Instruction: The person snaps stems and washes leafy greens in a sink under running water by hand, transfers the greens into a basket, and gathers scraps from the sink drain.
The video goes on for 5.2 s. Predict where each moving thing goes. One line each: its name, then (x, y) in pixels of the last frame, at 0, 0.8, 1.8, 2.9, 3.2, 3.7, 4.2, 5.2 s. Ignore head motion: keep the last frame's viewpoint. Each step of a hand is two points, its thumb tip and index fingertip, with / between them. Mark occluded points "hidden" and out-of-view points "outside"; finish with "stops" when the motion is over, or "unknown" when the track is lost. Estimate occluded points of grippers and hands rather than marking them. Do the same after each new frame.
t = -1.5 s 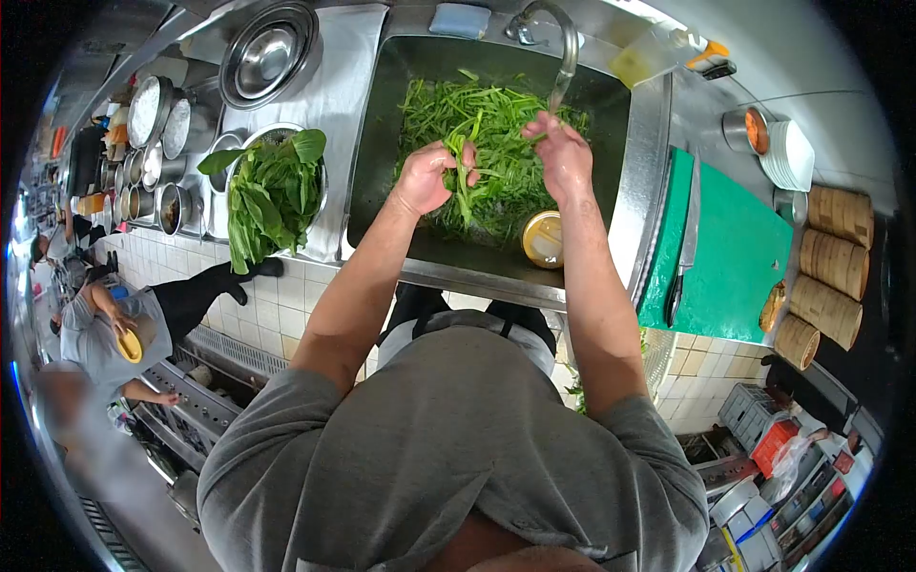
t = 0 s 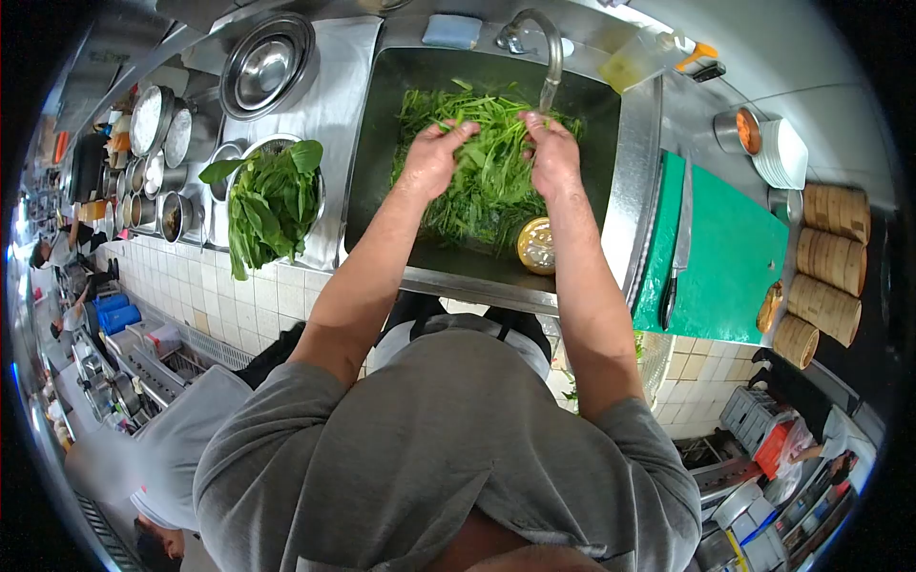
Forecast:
bunch of leafy green stalks: (494, 150) (491, 141) (583, 206) (503, 160) (499, 143) (525, 135) (506, 137) (547, 153)
left hand: (472, 126)/(473, 124) (466, 118)/(468, 112) (546, 113)/(538, 104) (485, 115)/(493, 118) (483, 110)/(495, 113) (505, 108)/(515, 105) (506, 89)/(500, 80) (457, 204)/(451, 208)
right hand: (524, 114)/(515, 117) (525, 105)/(520, 106) (601, 168)/(598, 164) (523, 110)/(518, 110) (523, 103)/(520, 98) (546, 93)/(548, 93) (504, 102)/(510, 96) (558, 102)/(565, 108)

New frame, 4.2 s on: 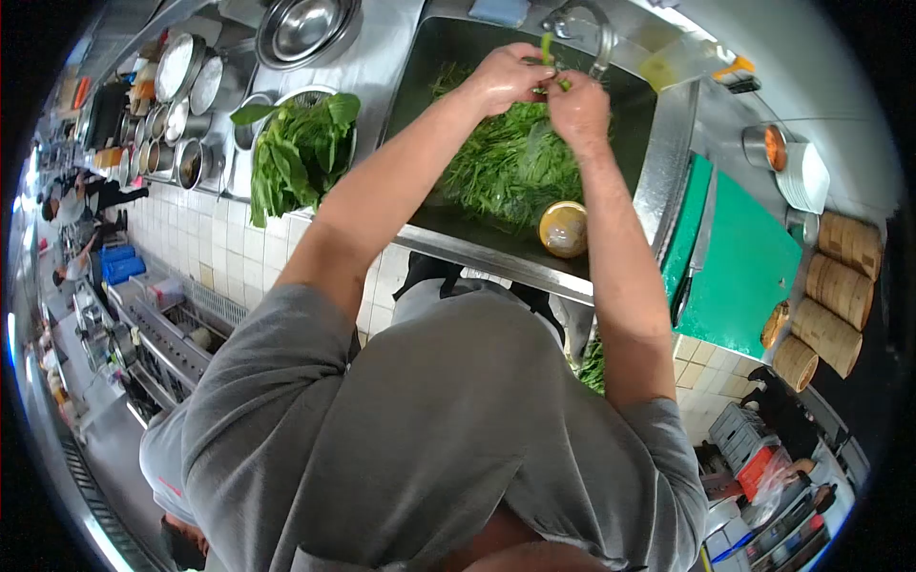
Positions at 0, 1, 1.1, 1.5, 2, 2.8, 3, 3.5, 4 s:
bunch of leafy green stalks: (547, 114) (585, 135) (578, 117) (514, 104) (530, 96) (506, 92) (498, 71) (509, 99) (517, 109)
left hand: (553, 68)/(546, 59) (483, 178)/(476, 182) (481, 166)/(474, 166) (497, 119)/(496, 99) (515, 95)/(523, 92) (493, 56)/(502, 59) (488, 55)/(503, 54) (490, 73)/(504, 70) (511, 62)/(502, 65)
right hand: (549, 80)/(555, 76) (602, 88)/(607, 95) (592, 72)/(594, 79) (536, 73)/(538, 73) (554, 87)/(552, 89) (568, 68)/(569, 66) (528, 70)/(531, 66) (543, 86)/(544, 90) (553, 85)/(549, 88)

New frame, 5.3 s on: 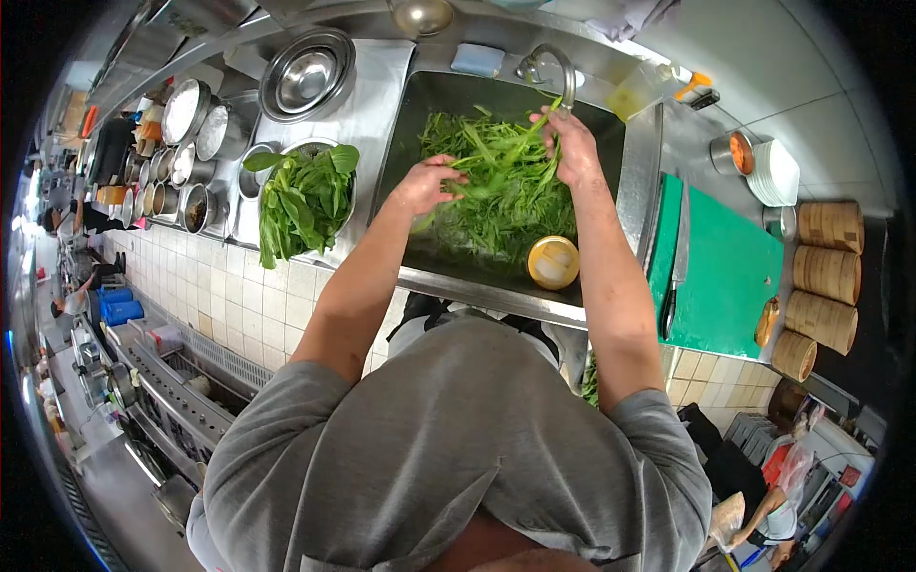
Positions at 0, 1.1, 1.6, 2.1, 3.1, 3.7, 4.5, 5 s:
bunch of leafy green stalks: (518, 154) (538, 150) (562, 160) (562, 169) (573, 190) (525, 158) (543, 143) (498, 150)
left hand: (457, 170)/(459, 158) (495, 144)/(492, 140) (548, 104)/(544, 106) (506, 100)/(499, 100) (543, 132)/(533, 114) (509, 138)/(510, 139) (454, 208)/(453, 203) (482, 170)/(489, 152)
right hand: (553, 109)/(545, 108) (546, 117)/(535, 119) (591, 141)/(587, 142) (608, 132)/(604, 135) (594, 161)/(591, 164) (523, 126)/(536, 129) (538, 113)/(541, 108) (504, 130)/(506, 126)

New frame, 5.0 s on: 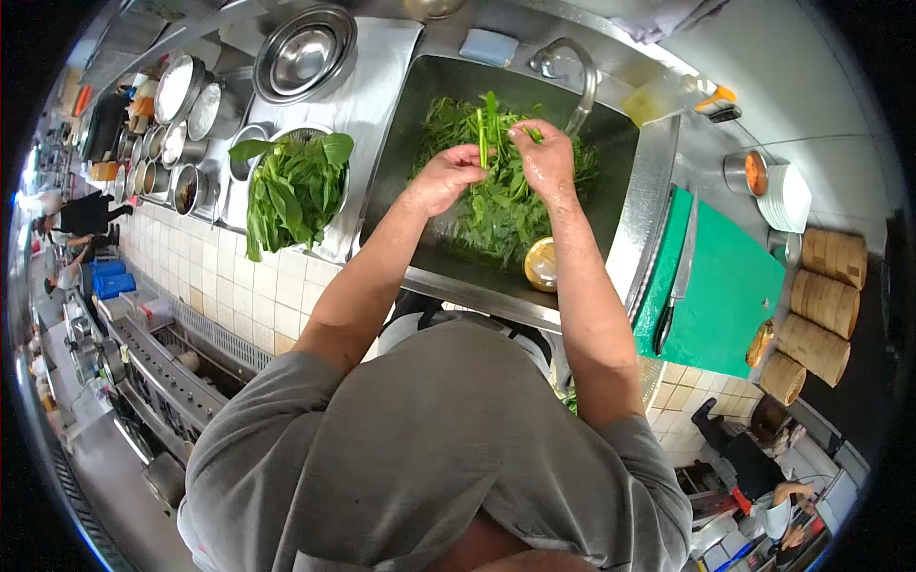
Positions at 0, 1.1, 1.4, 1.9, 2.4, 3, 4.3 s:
bunch of leafy green stalks: (504, 150) (526, 135) (523, 137) (522, 147) (585, 159) (606, 228) (591, 195)
left hand: (485, 170)/(493, 151) (520, 124)/(518, 132) (518, 118)/(514, 123) (529, 119)/(521, 130) (601, 117)/(591, 124) (527, 138)/(519, 141) (554, 129)/(556, 132)
right hand: (512, 129)/(515, 124) (537, 134)/(544, 127) (539, 139)/(544, 132) (540, 136)/(540, 129) (601, 139)/(603, 128) (625, 186)/(625, 187) (595, 155)/(600, 155)

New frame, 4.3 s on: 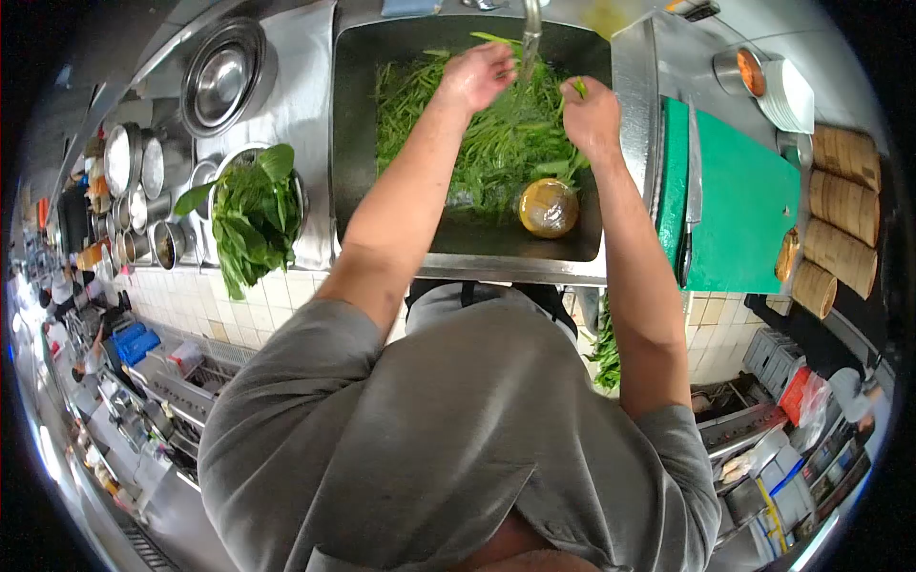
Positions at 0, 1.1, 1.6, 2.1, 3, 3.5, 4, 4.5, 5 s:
bunch of leafy green stalks: (570, 129) (489, 162) (503, 162) (553, 207) (565, 201) (549, 197) (489, 108) (519, 112) (493, 152)
left hand: (510, 64)/(513, 66) (467, 159)/(463, 156) (482, 129)/(479, 126) (426, 153)/(425, 155) (511, 180)/(497, 175) (433, 141)/(440, 145) (466, 62)/(477, 70) (507, 175)/(509, 169) (478, 133)/(476, 138)
right hand: (563, 82)/(569, 81) (475, 127)/(478, 126) (495, 145)/(495, 133) (564, 163)/(565, 160) (590, 184)/(580, 178) (510, 172)/(519, 173) (476, 82)/(481, 66) (523, 98)/(516, 84) (490, 140)/(495, 134)

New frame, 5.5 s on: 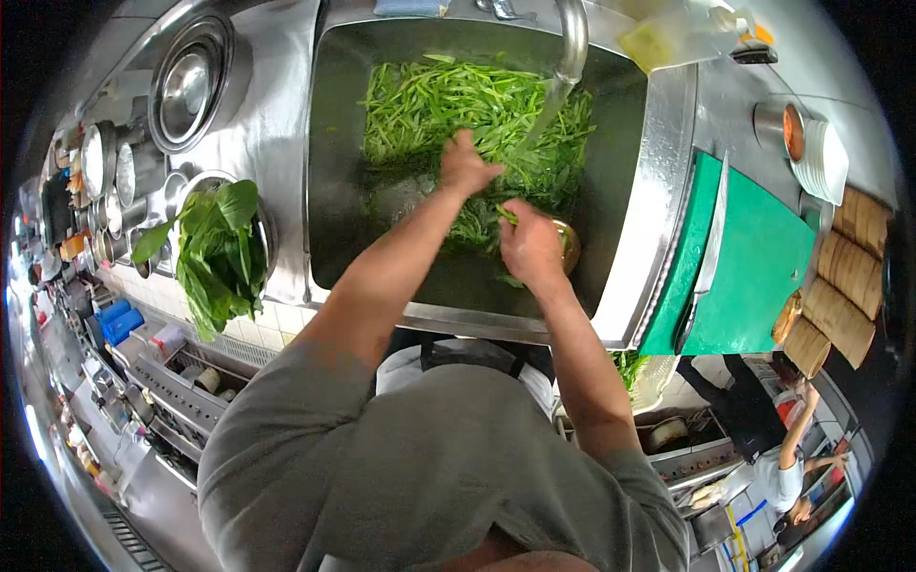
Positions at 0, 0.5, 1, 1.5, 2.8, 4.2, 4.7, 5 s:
bunch of leafy green stalks: (512, 240) (562, 265) (527, 195) (497, 163) (504, 160) (540, 213) (503, 163) (502, 144)
left hand: (486, 153)/(460, 132) (459, 155)/(438, 137) (424, 226)/(418, 218) (432, 172)/(426, 168) (412, 138)/(402, 134) (555, 149)/(555, 94) (410, 131)/(403, 132) (376, 121)/(381, 111)
right hand: (505, 221)/(508, 209) (568, 230)/(570, 226) (527, 170)/(526, 168) (491, 121)/(490, 119) (501, 111)/(512, 107) (557, 136)/(560, 137) (503, 106)/(514, 102) (506, 79)/(507, 76)

